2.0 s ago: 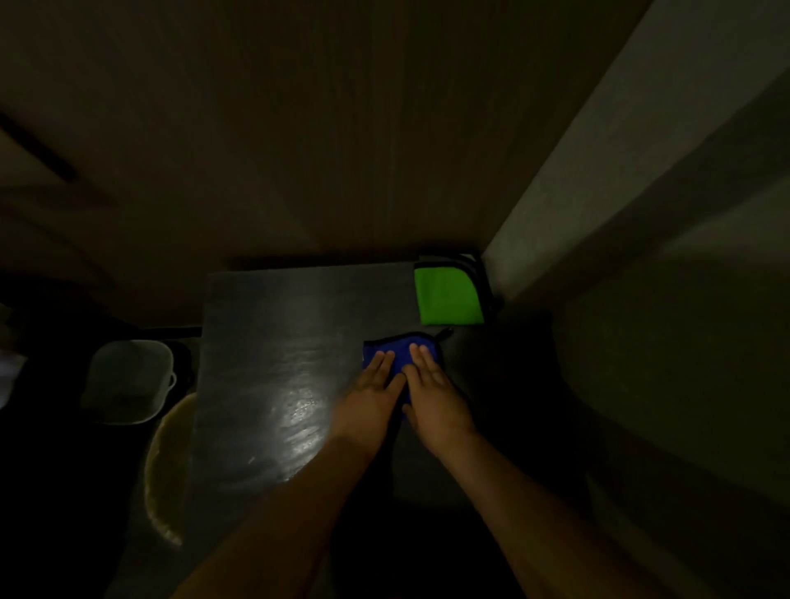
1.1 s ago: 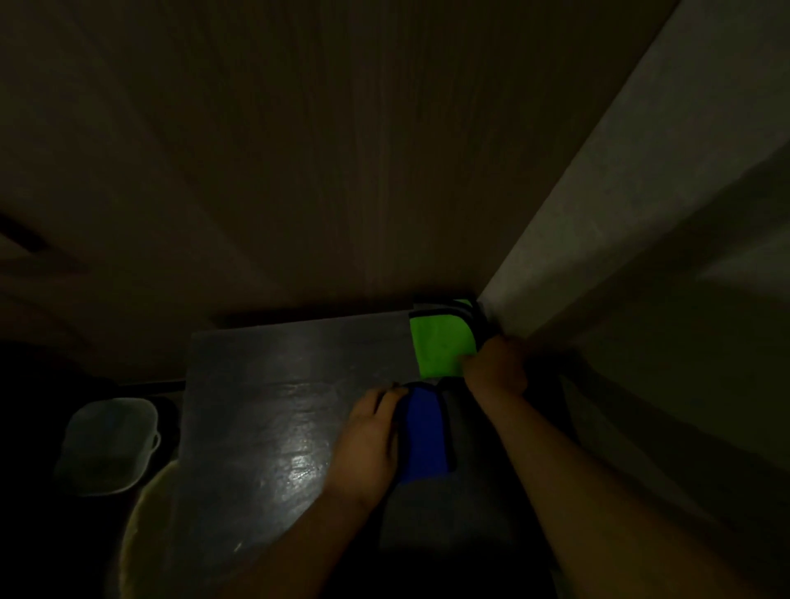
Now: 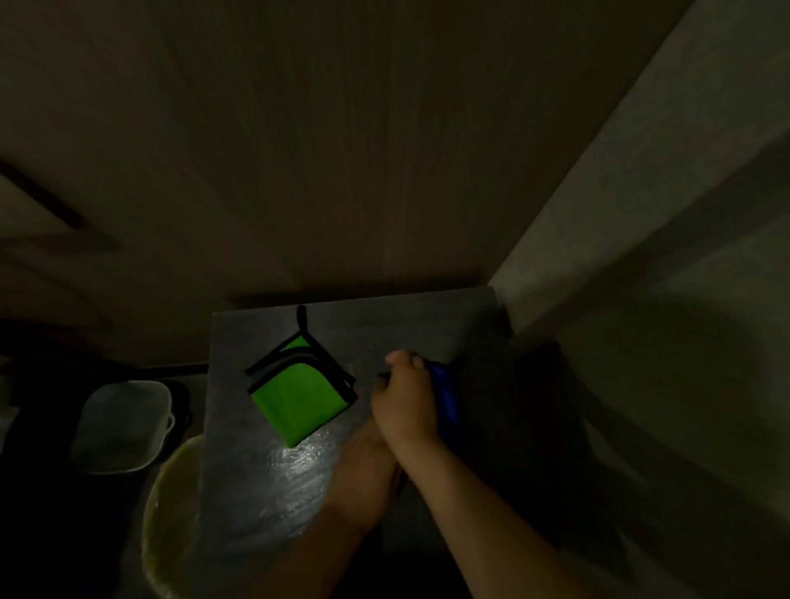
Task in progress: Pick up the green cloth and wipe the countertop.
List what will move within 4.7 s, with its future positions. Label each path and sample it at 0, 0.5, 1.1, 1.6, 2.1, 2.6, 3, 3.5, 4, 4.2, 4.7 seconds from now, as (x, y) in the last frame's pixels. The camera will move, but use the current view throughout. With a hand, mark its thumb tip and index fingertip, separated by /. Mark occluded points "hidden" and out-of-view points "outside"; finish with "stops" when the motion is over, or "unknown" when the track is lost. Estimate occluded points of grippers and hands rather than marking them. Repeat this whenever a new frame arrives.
blue cloth with black trim: (432, 398) (420, 401) (463, 333) (468, 321) stops
green cloth with black trim: (300, 393) (300, 393) (300, 393) (300, 393) (300, 393) (299, 390) (303, 387) (388, 365) (400, 350) (400, 348) (380, 333)
left hand: (407, 451)/(412, 444) (390, 478)/(406, 419) (449, 350)/(459, 313) (455, 337)/(463, 302) (383, 374)/(381, 343) (297, 454)/(290, 403) (299, 434)/(296, 387) (379, 427)/(384, 382) (392, 400)/(399, 352) (396, 392)/(398, 347) (430, 348)/(435, 329)
right hand: (385, 380)/(390, 358) (430, 439)/(418, 401) (474, 358)/(463, 318) (478, 348)/(467, 307) (392, 354)/(390, 329) (319, 414)/(305, 392) (312, 425)/(303, 407) (389, 394)/(391, 354) (417, 385)/(408, 343) (416, 389)/(402, 344) (485, 326)/(499, 304)

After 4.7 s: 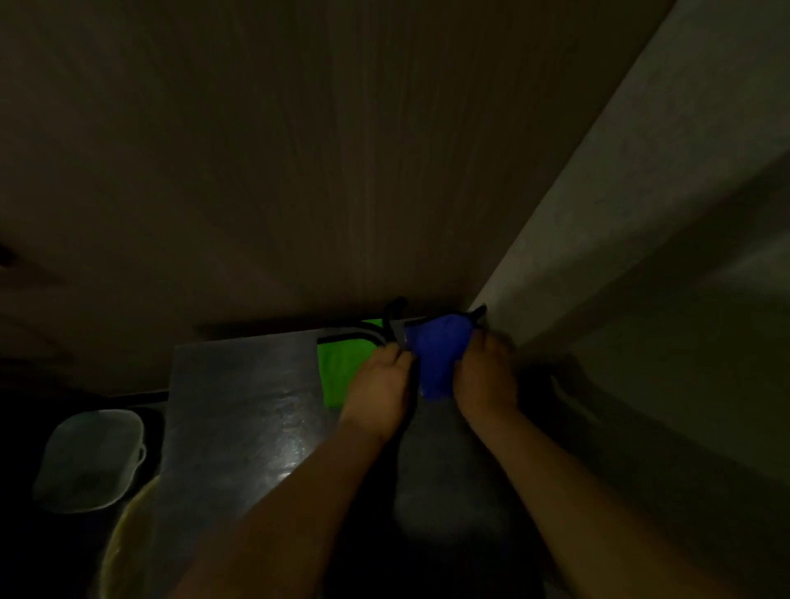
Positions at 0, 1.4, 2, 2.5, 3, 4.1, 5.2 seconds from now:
green cloth with black trim: (352, 366) (363, 363) (363, 348) (339, 352) (245, 366) (192, 379) (205, 455)
left hand: (405, 381)/(411, 360) (344, 394)/(344, 353) (356, 369)/(362, 327) (333, 375)/(337, 335) (233, 382)/(247, 342) (181, 411)/(192, 364) (195, 491)/(212, 437)
right hand: (463, 355)/(478, 331) (371, 385)/(363, 346) (379, 383)/(375, 335) (335, 392)/(349, 339) (245, 402)/(257, 352) (194, 434)/(199, 369) (222, 509)/(219, 444)

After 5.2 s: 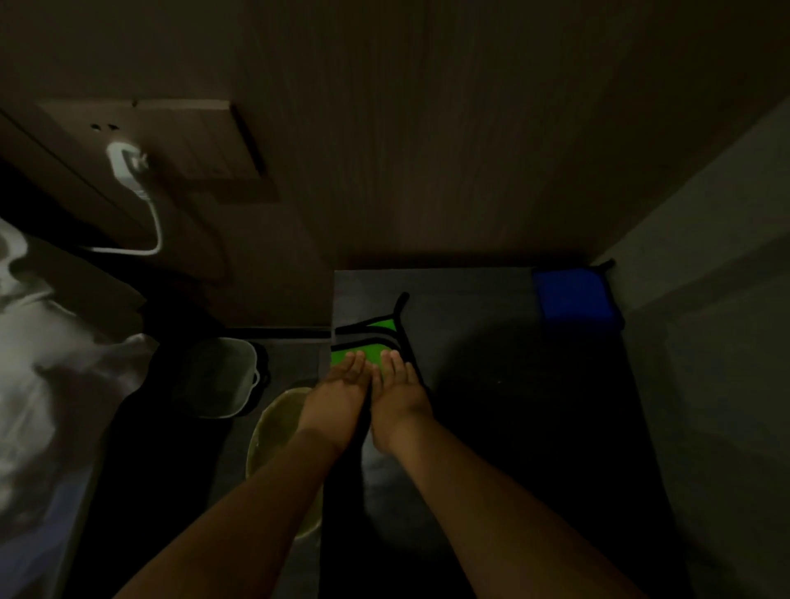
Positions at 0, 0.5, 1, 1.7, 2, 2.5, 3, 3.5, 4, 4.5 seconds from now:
green cloth with black trim: (369, 361) (477, 346) (517, 346) (528, 386) (534, 383) (599, 377) (606, 378) (606, 382) (615, 415) (620, 450)
left hand: (369, 385)/(378, 345) (474, 369)/(481, 330) (511, 363)/(515, 330) (524, 410)/(527, 371) (527, 407)/(534, 368) (594, 389)/(594, 358) (595, 391)/(603, 356) (589, 385)/(603, 348) (592, 419)/(610, 381) (594, 460)/(616, 418)
right hand: (381, 407)/(375, 356) (486, 398)/(481, 340) (524, 398)/(516, 339) (538, 444)/(528, 381) (553, 433)/(538, 377) (617, 416)/(602, 368) (618, 397)/(603, 358) (615, 394)/(601, 347) (627, 424)/(608, 381) (652, 470)/(603, 424)

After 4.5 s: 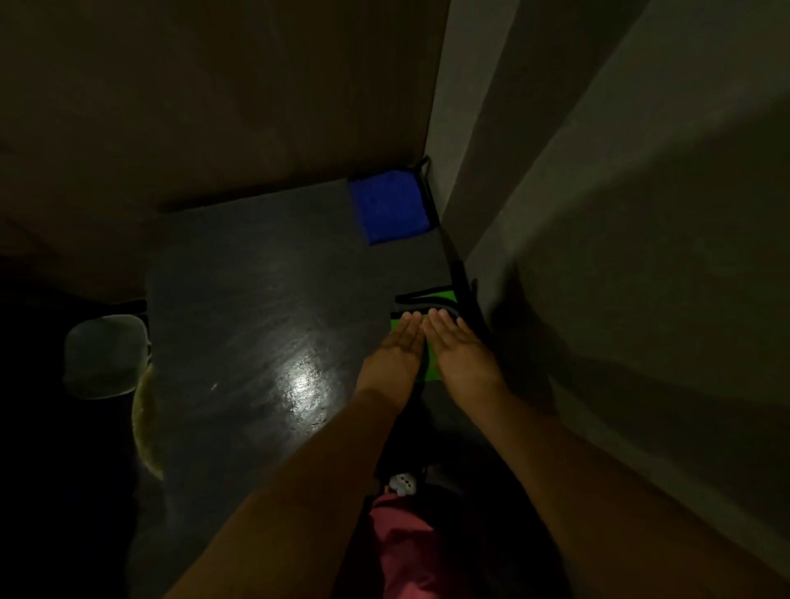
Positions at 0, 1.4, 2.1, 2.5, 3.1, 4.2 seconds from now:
green cloth with black trim: (428, 337) (256, 360) (172, 368) (167, 370) (169, 404) (242, 429)
left hand: (406, 350)/(425, 310) (239, 383)/(249, 335) (150, 394)/(160, 344) (147, 397)/(154, 341) (151, 431)/(158, 378) (224, 454)/(231, 402)
right hand: (442, 348)/(425, 318) (268, 363)/(253, 330) (183, 376)/(173, 339) (179, 376)/(167, 338) (182, 412)/(172, 373) (277, 479)/(267, 434)

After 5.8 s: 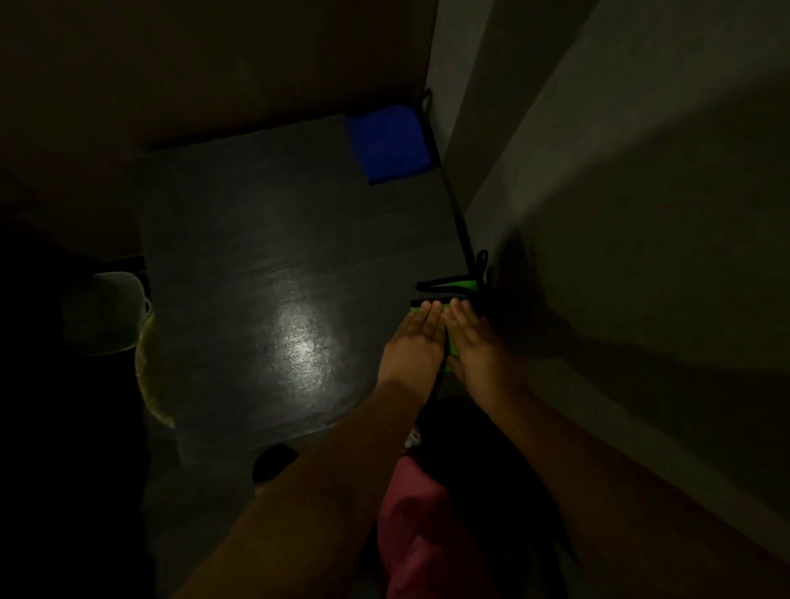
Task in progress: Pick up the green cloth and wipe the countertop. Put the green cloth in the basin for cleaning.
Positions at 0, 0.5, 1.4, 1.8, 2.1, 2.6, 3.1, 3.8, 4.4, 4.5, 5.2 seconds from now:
green cloth with black trim: (447, 326) (455, 348) (342, 386) (240, 412) (201, 420) (194, 414) (178, 356) (87, 373) (73, 340) (71, 318) (187, 330)
left hand: (431, 336)/(444, 298) (437, 361)/(454, 322) (321, 417)/(332, 366) (220, 436)/(231, 391) (192, 454)/(189, 402) (183, 443)/(185, 393) (156, 376)/(163, 331) (63, 376)/(68, 361) (52, 364)/(44, 342) (58, 352)/(48, 323) (193, 370)/(190, 323)
right hand: (459, 384)/(455, 331) (457, 370)/(459, 323) (360, 450)/(359, 395) (248, 427)/(249, 385) (215, 436)/(208, 393) (208, 432)/(200, 387) (191, 368)/(182, 329) (82, 364)/(85, 352) (73, 324)/(84, 292) (80, 309)/(73, 272) (206, 348)/(184, 311)

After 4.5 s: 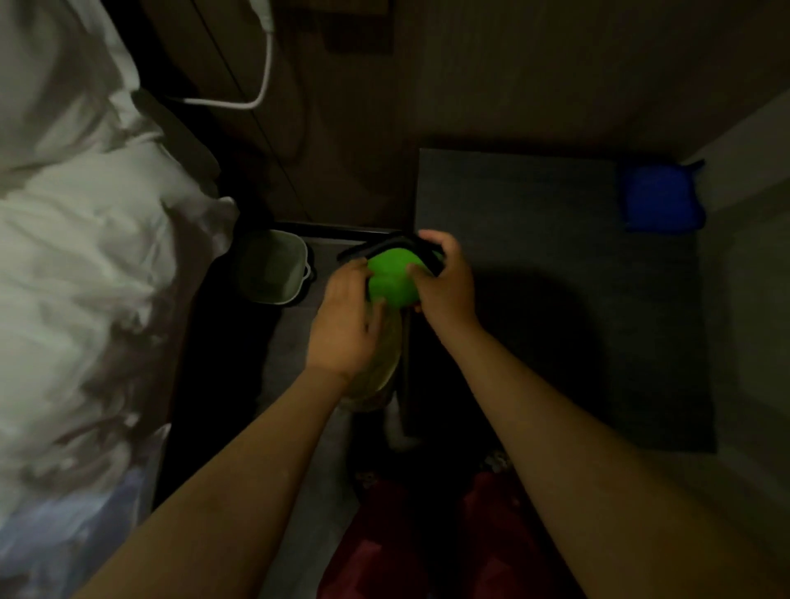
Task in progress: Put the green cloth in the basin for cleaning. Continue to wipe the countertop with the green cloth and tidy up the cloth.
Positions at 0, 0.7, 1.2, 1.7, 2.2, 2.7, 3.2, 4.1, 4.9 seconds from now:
green cloth with black trim: (394, 275) (444, 312) (457, 338) (459, 335) (479, 307) (544, 221) (578, 162) (506, 328) (480, 338)
left hand: (378, 301)/(366, 273) (441, 350)/(449, 307) (437, 348)/(445, 323) (434, 311)/(434, 299) (456, 281)/(453, 275) (526, 195)/(542, 190) (535, 131)/(556, 101) (475, 318)/(471, 313) (455, 379)/(471, 334)
right hand: (407, 270)/(412, 237) (456, 334)/(443, 295) (485, 326)/(484, 303) (485, 300)/(489, 293) (475, 281)/(482, 280) (536, 172)/(536, 177) (633, 117)/(637, 97) (543, 295)/(524, 280) (462, 391)/(477, 334)

